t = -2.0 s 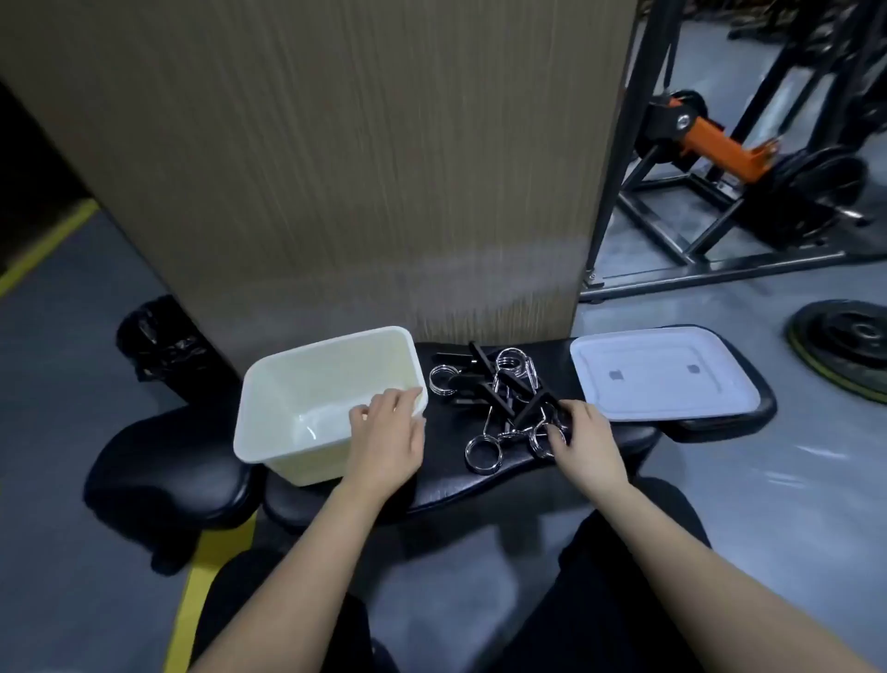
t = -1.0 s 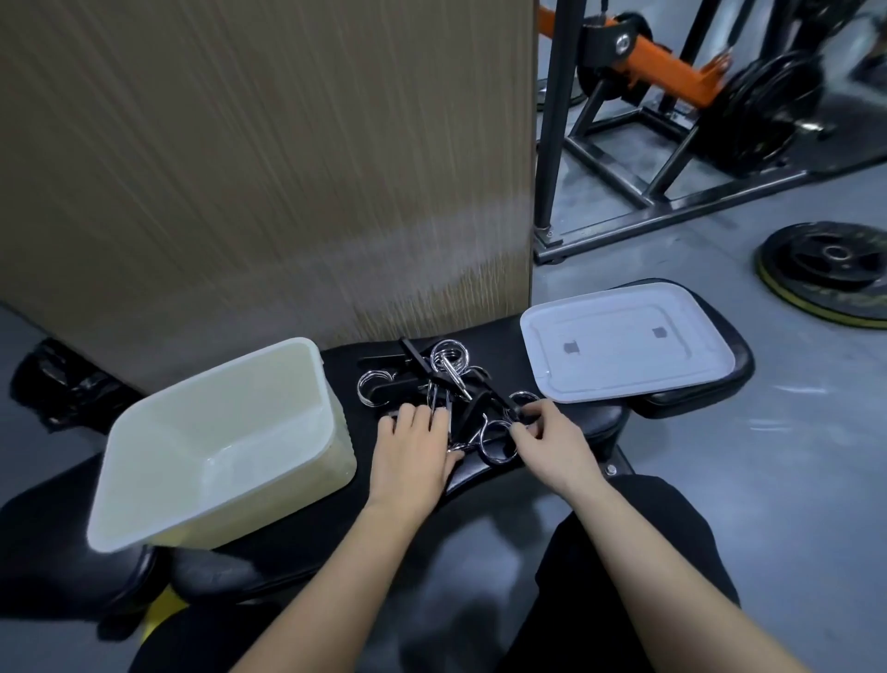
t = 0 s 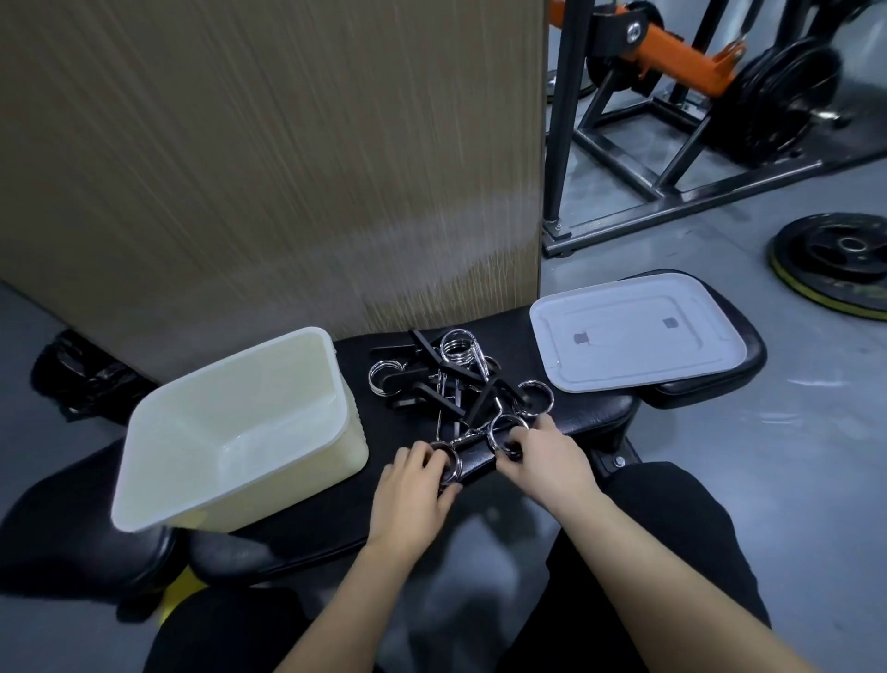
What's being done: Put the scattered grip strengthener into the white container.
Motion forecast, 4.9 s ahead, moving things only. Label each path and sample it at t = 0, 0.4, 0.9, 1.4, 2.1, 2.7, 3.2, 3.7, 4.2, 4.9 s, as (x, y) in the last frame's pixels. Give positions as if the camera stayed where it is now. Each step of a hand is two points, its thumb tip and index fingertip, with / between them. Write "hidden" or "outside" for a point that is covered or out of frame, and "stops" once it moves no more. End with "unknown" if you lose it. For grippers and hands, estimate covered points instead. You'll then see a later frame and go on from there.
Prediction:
spring grip with one bare handle: (448, 437) (436, 425) (341, 366) (328, 394) (312, 428) (297, 432) stops
spring grip with one bare handle: (499, 416) (491, 393) (476, 350) (395, 373) (389, 367) (261, 402) (299, 442) (304, 431) stops
spring grip with one bare handle: (524, 405) (524, 405) (524, 405) (524, 405) (524, 405) (524, 405) (524, 405) (524, 405) (524, 405) (465, 431)
left hand: (462, 488)/(445, 472) (435, 472)/(420, 480) (341, 445)/(317, 453) (257, 416)/(237, 424) (287, 415)/(297, 407) (179, 456)/(159, 415) (198, 455)/(168, 414) (197, 456)/(184, 419) (231, 443)/(205, 405) (230, 449)/(228, 434)
right hand: (500, 454)/(512, 450) (489, 429)/(507, 438) (489, 382)/(492, 408) (409, 408)/(418, 426) (405, 391)/(413, 402) (266, 421)/(288, 420) (307, 410)/(314, 401) (266, 376)/(263, 351) (458, 394)/(470, 366) (467, 448)/(493, 365)

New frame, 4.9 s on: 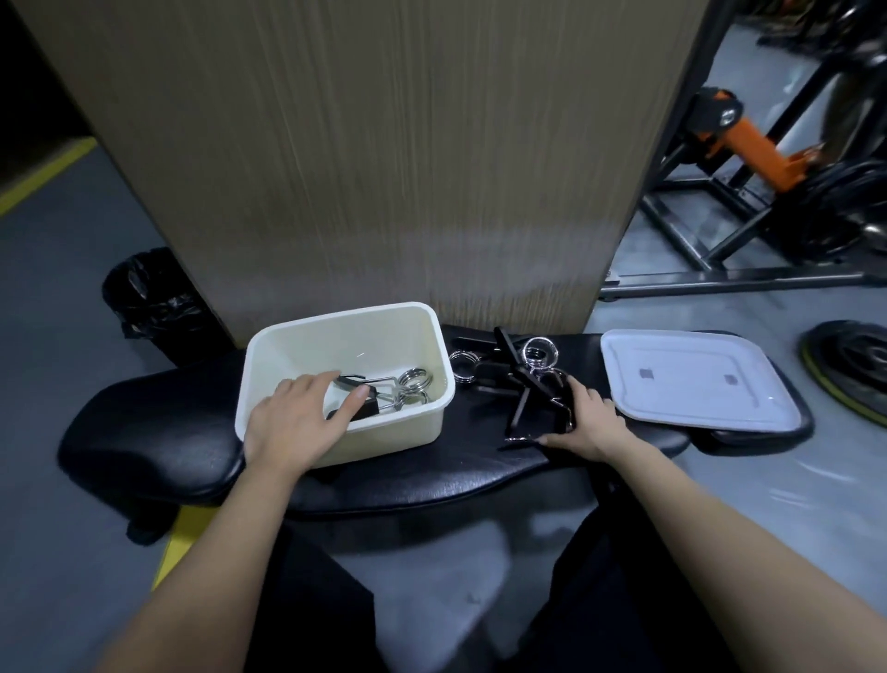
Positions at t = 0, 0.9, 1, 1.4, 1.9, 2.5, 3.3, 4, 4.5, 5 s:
white plastic container: (346, 383) (346, 383) (346, 383) (346, 383) (346, 383) (346, 383) (346, 383) (346, 383) (361, 384) (364, 387)
spring grip with one bare handle: (543, 427) (544, 404) (540, 397) (542, 349) (529, 334) (531, 338) (509, 351) (436, 313) (369, 390) (369, 401)
black-handled spring grip: (524, 395) (524, 395) (524, 395) (507, 362) (472, 333) (336, 299) (383, 381) (365, 388) hidden hidden
left hand: (361, 388)/(341, 377) (392, 431)/(342, 446) (394, 433)/(340, 447) (389, 405)/(373, 412) (471, 357)/(487, 368) (337, 343)/(334, 338) (374, 397)/(369, 395) (301, 376)/(301, 367) (276, 375)/(250, 357) (295, 377)/(262, 351)
right hand: (539, 443)/(571, 376) (558, 437)/(557, 405) (551, 429)/(554, 401) (545, 387)/(555, 373) (529, 368)/(527, 344) (524, 336)/(515, 344) (499, 375)/(495, 381) (427, 351)/(421, 330) (394, 397)/(387, 402) (398, 380)/(383, 384)

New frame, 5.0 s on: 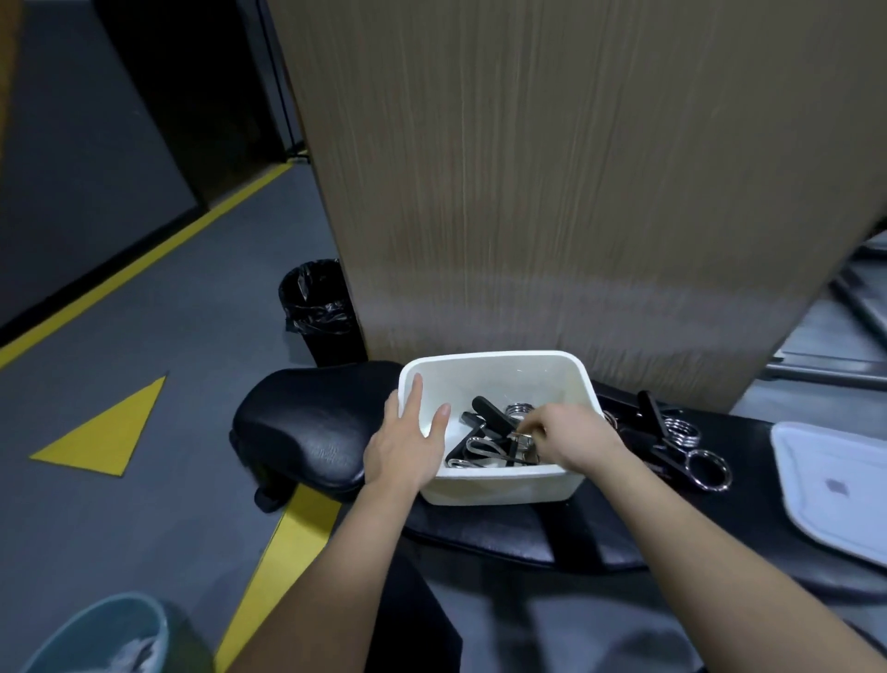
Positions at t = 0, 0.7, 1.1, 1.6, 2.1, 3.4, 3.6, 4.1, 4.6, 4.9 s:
black-handled spring grip: (686, 465) (686, 465) (673, 465) (696, 473) (696, 400) (513, 431) (514, 429) (506, 421) (514, 419) (514, 419)
left hand: (443, 404)/(416, 373) (607, 481)/(567, 470) (590, 469)/(563, 463) (590, 469)/(566, 464) (582, 442)/(568, 436) (491, 450)/(446, 414) (486, 451)/(446, 413) (461, 442)/(440, 416) (475, 408)/(470, 411) (594, 446)/(569, 458)
right hand: (535, 427)/(517, 428) (718, 495)/(735, 466) (674, 490)/(703, 453) (709, 495)/(714, 466) (698, 427)/(697, 401) (510, 447)/(533, 410) (513, 454)/(532, 413) (518, 421)/(530, 402) (584, 414)/(576, 396) (697, 450)/(689, 422)

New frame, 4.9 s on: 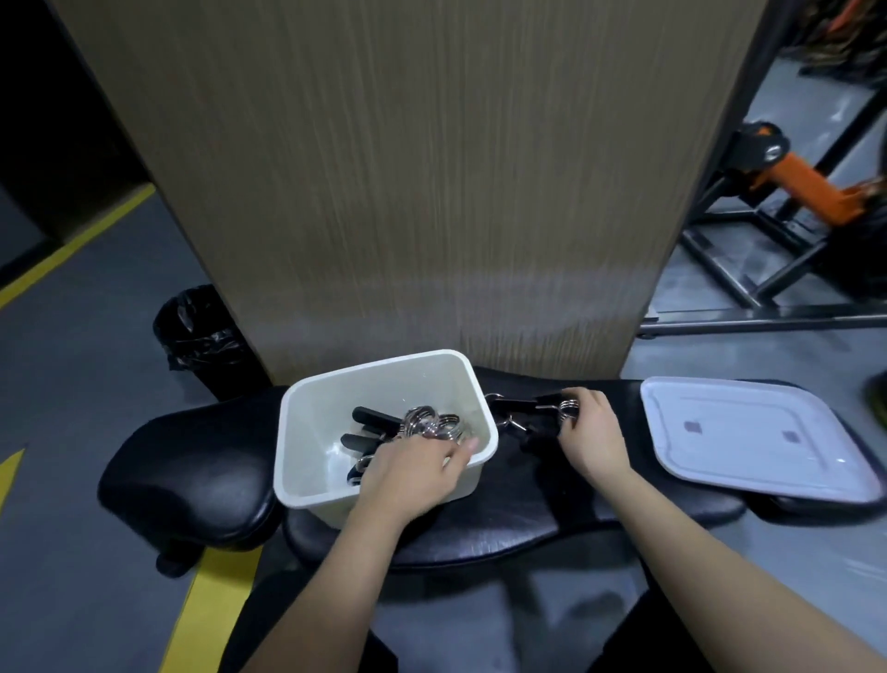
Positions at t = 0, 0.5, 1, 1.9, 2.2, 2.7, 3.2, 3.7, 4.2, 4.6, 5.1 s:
black-handled spring grip: (554, 411) (548, 425) (583, 424) (437, 380) (395, 379) (366, 399) (336, 430) (340, 434) (346, 459) stops
left hand: (473, 440)/(458, 454) (479, 471)/(436, 467) (477, 473)/(435, 482) (404, 410)/(404, 387) (376, 406)/(375, 357) (278, 422)/(279, 417) (276, 421)/(293, 425) (282, 423)/(294, 424) (287, 427)/(293, 425) stops
right hand: (574, 421)/(566, 396) (560, 444)/(567, 385) (596, 450)/(611, 449) (413, 419)/(425, 353) (403, 388)/(403, 365) (368, 411)/(391, 392) (341, 453)/(335, 432) (358, 464)/(369, 423) (372, 485)/(396, 412) (540, 391)/(538, 376) (530, 440)/(533, 440)

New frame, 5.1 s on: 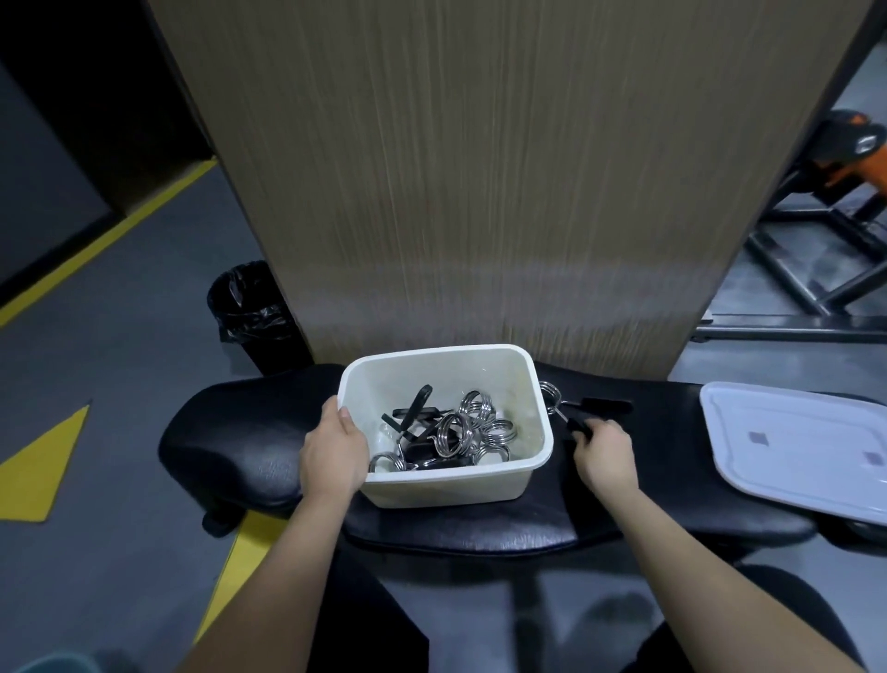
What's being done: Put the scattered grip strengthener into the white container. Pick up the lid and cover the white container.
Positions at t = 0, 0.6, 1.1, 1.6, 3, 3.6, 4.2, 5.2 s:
white plastic container: (443, 425) (444, 426) (447, 425) (444, 425) (504, 404) (516, 421) stops
pale lavender container lid: (807, 451) (807, 451) (807, 451) (807, 451) (774, 462) (667, 309) (493, 284) (501, 389)
black-handled spring grip: (568, 408) (447, 366) (422, 435) (449, 420) (449, 420) (449, 420) (449, 420) hidden
left hand: (339, 411)/(343, 405) (337, 412)/(343, 409) (340, 403)/(344, 408) (350, 419)/(352, 402) (615, 422)/(587, 419) (599, 402)/(592, 389) (397, 349)/(400, 327) (435, 386)/(420, 357)
right hand: (580, 438)/(582, 438) (482, 390)/(468, 378) (447, 453)/(467, 456) (468, 412)/(472, 406) (714, 563)/(730, 532) (779, 373)/(792, 387) (638, 332)/(642, 312) (609, 381)/(638, 393)

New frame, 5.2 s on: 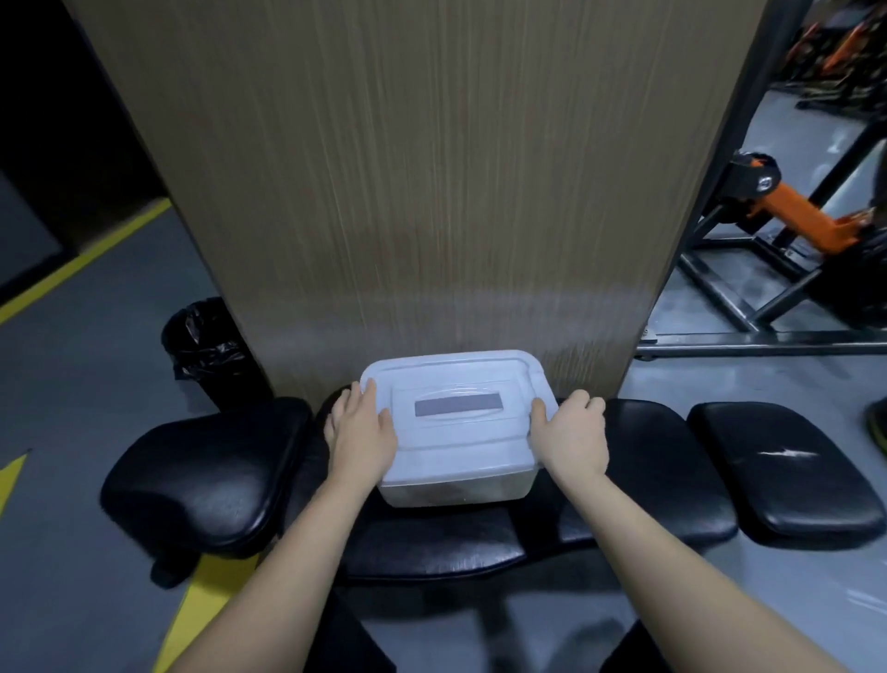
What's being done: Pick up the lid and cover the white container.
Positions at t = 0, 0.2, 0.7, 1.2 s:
right hand: (540, 399)/(568, 410) (534, 400)/(551, 400) (531, 382)/(543, 400) (527, 382)/(535, 354)

